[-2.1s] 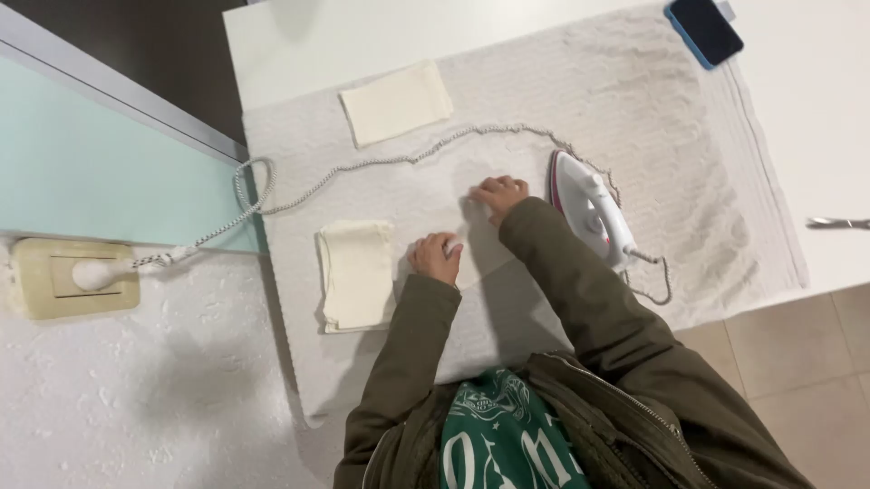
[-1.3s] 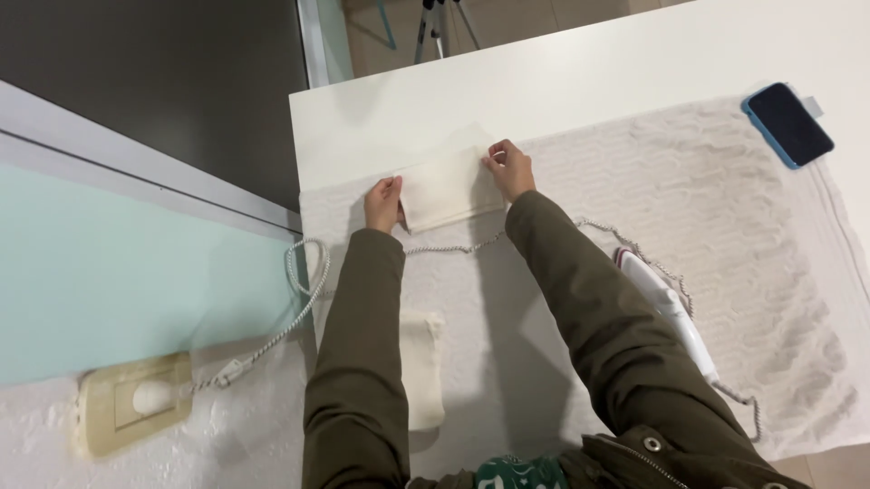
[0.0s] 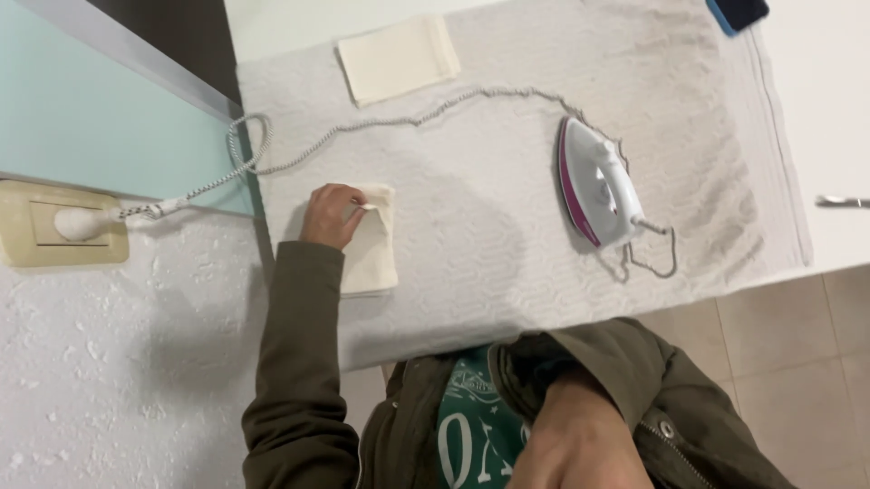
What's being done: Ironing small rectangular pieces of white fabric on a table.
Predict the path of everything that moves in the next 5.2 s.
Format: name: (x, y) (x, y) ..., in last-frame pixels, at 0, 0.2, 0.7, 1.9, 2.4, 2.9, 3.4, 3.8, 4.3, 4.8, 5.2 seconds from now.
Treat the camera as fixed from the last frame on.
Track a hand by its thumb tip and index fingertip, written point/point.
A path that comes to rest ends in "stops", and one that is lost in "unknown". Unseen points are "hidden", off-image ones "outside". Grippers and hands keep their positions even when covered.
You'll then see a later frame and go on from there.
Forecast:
white and magenta iron: (598, 185) (598, 185) (598, 185) (587, 190) (480, 237) (468, 217) (477, 230) (470, 202) (474, 215) stops
white rectangular fabric piece: (364, 244) (378, 254) (478, 245) (497, 207) stops
left hand: (365, 214)/(363, 205) (389, 222)/(390, 211) (428, 218)/(424, 217) (446, 247)/(435, 221) (457, 272)/(438, 242) stops

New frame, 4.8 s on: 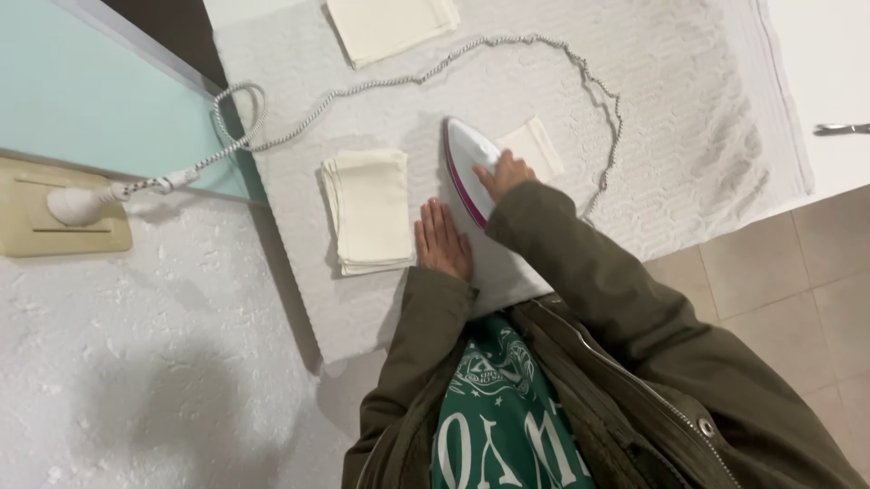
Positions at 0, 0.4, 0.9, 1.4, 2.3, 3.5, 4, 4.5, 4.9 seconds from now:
white and magenta iron: (476, 170) (483, 173) (495, 180) (507, 171) (516, 164) (527, 139) (540, 136) (565, 123) (485, 199)
left hand: (464, 234)/(441, 204) (465, 233)/(442, 203) (465, 196)/(453, 166) (466, 194)/(451, 162) (477, 192)/(463, 158) (478, 189)/(465, 156) (476, 189)/(465, 156) (470, 197)/(456, 165) (452, 227)/(428, 196)
right hand: (473, 167)/(501, 162) (481, 166)/(510, 167) (496, 174)/(524, 173) (506, 164)/(535, 163) (516, 155)/(544, 157) (529, 131)/(557, 136) (544, 126)/(573, 131) (567, 109)/(588, 120) (492, 193)/(516, 186)

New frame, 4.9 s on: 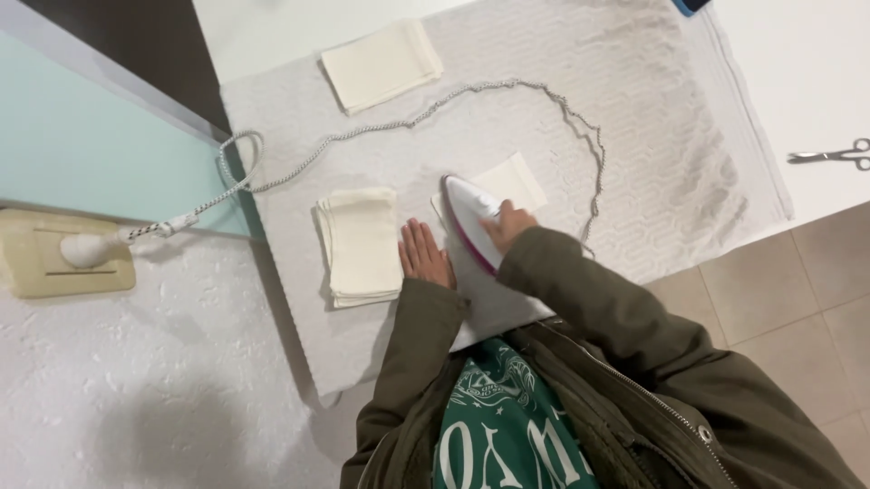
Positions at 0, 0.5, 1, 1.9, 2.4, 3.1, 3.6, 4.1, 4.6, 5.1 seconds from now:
white and magenta iron: (477, 223) (454, 200) (460, 209) (461, 202) (473, 195) (482, 183) (498, 177) (511, 179) (523, 177) (551, 160)
left hand: (446, 250)/(422, 221) (444, 248)/(422, 221) (445, 248)/(421, 222) (444, 247)/(420, 220) (444, 254)/(440, 215) (465, 223)/(451, 190) (465, 220)/(450, 189) (465, 221)/(451, 188) (466, 221)/(451, 189) (459, 217)/(444, 187)
right hand: (484, 217)/(507, 209) (458, 201)/(483, 198) (460, 206)/(485, 202) (462, 199)/(488, 196) (476, 191)/(502, 189) (487, 183)/(513, 184) (501, 176)/(525, 178) (512, 172)/(537, 175) (522, 167)/(547, 172) (555, 150)/(581, 146)

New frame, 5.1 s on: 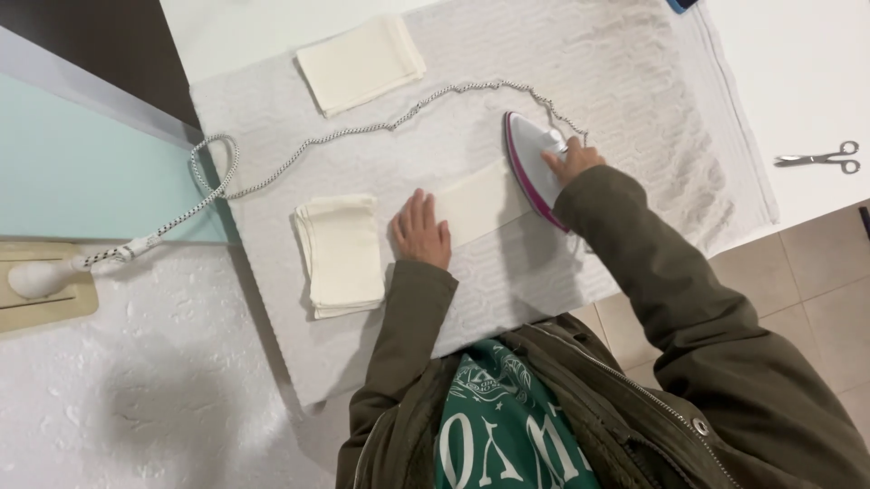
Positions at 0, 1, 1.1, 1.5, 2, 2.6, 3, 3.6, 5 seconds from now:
white and magenta iron: (538, 166) (578, 147) (578, 147) (564, 161) (448, 220) (448, 217) (455, 225) (446, 216) (477, 198)
white rectangular fabric piece: (474, 204) (481, 191) (484, 201) (457, 222) stops
left hand: (446, 223)/(431, 193) (435, 238)/(445, 229) (440, 251)/(450, 245) (430, 260)/(425, 237) (427, 261)/(418, 234) (429, 263)/(417, 233) (428, 260)/(415, 230) (427, 262)/(414, 230) (457, 239)/(442, 208)
right hand: (543, 155)/(569, 150) (537, 187)/(525, 185) (552, 191)/(541, 180) (560, 149)/(585, 147) (452, 222)/(474, 212) (449, 220)/(473, 208) (455, 221)/(477, 212) (450, 216)/(473, 207) (479, 192)/(503, 184)

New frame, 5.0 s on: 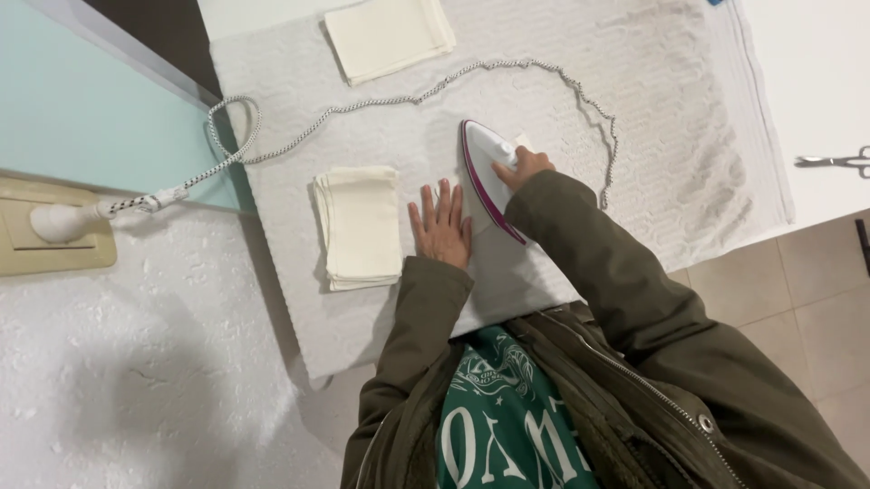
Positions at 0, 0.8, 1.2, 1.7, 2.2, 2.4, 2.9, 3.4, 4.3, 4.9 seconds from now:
white and magenta iron: (493, 177) (520, 172) (530, 162) (541, 162) (593, 146) (636, 135) stops
white rectangular fabric piece: (469, 194) (469, 194) (469, 194) (469, 194) (469, 194) (553, 167) (458, 54) outside (388, 49) (388, 49)
white rectangular fabric piece: (360, 225) (360, 225) (360, 225) (360, 225) (360, 225) (360, 225) (360, 225) (360, 225) (397, 222) (479, 217)
left hand: (471, 217)/(458, 185) (468, 218)/(456, 185) (467, 218)/(455, 184) (466, 216)/(452, 182) (458, 197)/(432, 176) (462, 193)/(447, 184) (389, 84)/(385, 77) (364, 1)/(362, 7) (399, 190)/(399, 182) (436, 215)/(424, 201)
right hand: (495, 171)/(519, 165) (520, 159)/(542, 157) (531, 151)/(554, 151) (540, 149)/(565, 146) (584, 136)/(622, 115) (537, 154)/(540, 111) (484, 70)/(483, 55) outside (442, 200)/(439, 174) (513, 182)/(519, 172)

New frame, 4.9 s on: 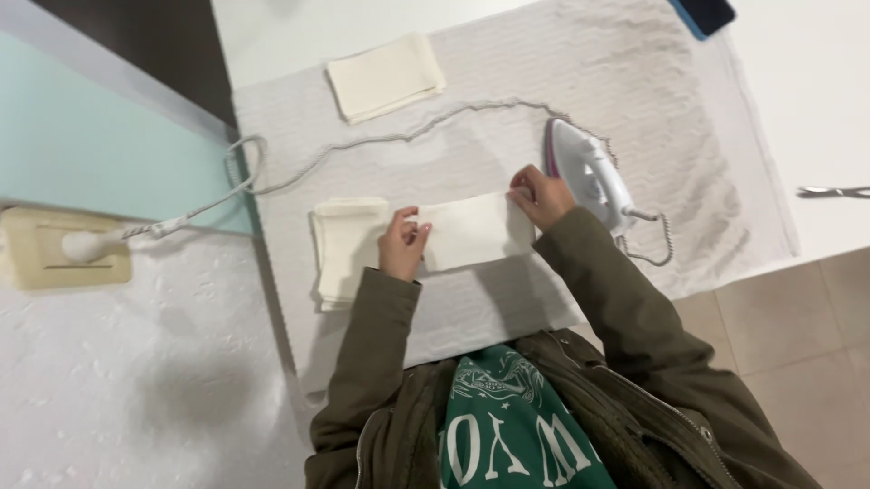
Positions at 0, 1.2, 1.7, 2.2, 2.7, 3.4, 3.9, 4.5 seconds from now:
white and magenta iron: (587, 177) (458, 218) (462, 230) (449, 216) (464, 233) (463, 223) (474, 217) (483, 215)
white rectangular fabric piece: (470, 230) (459, 200) stops
left hand: (428, 226)/(418, 213) (444, 264)/(429, 237) (438, 264)/(423, 238) (435, 262)/(421, 235) (440, 266)/(423, 236) (437, 263)/(420, 236) (435, 264)/(420, 235) (452, 237)/(439, 207)
right hand: (505, 196)/(511, 188) (461, 222)/(486, 217) (459, 227)/(487, 220) (456, 220)/(483, 217) (464, 230)/(491, 224) (464, 214)/(493, 210) (471, 207)/(499, 204) (482, 204)/(509, 208)

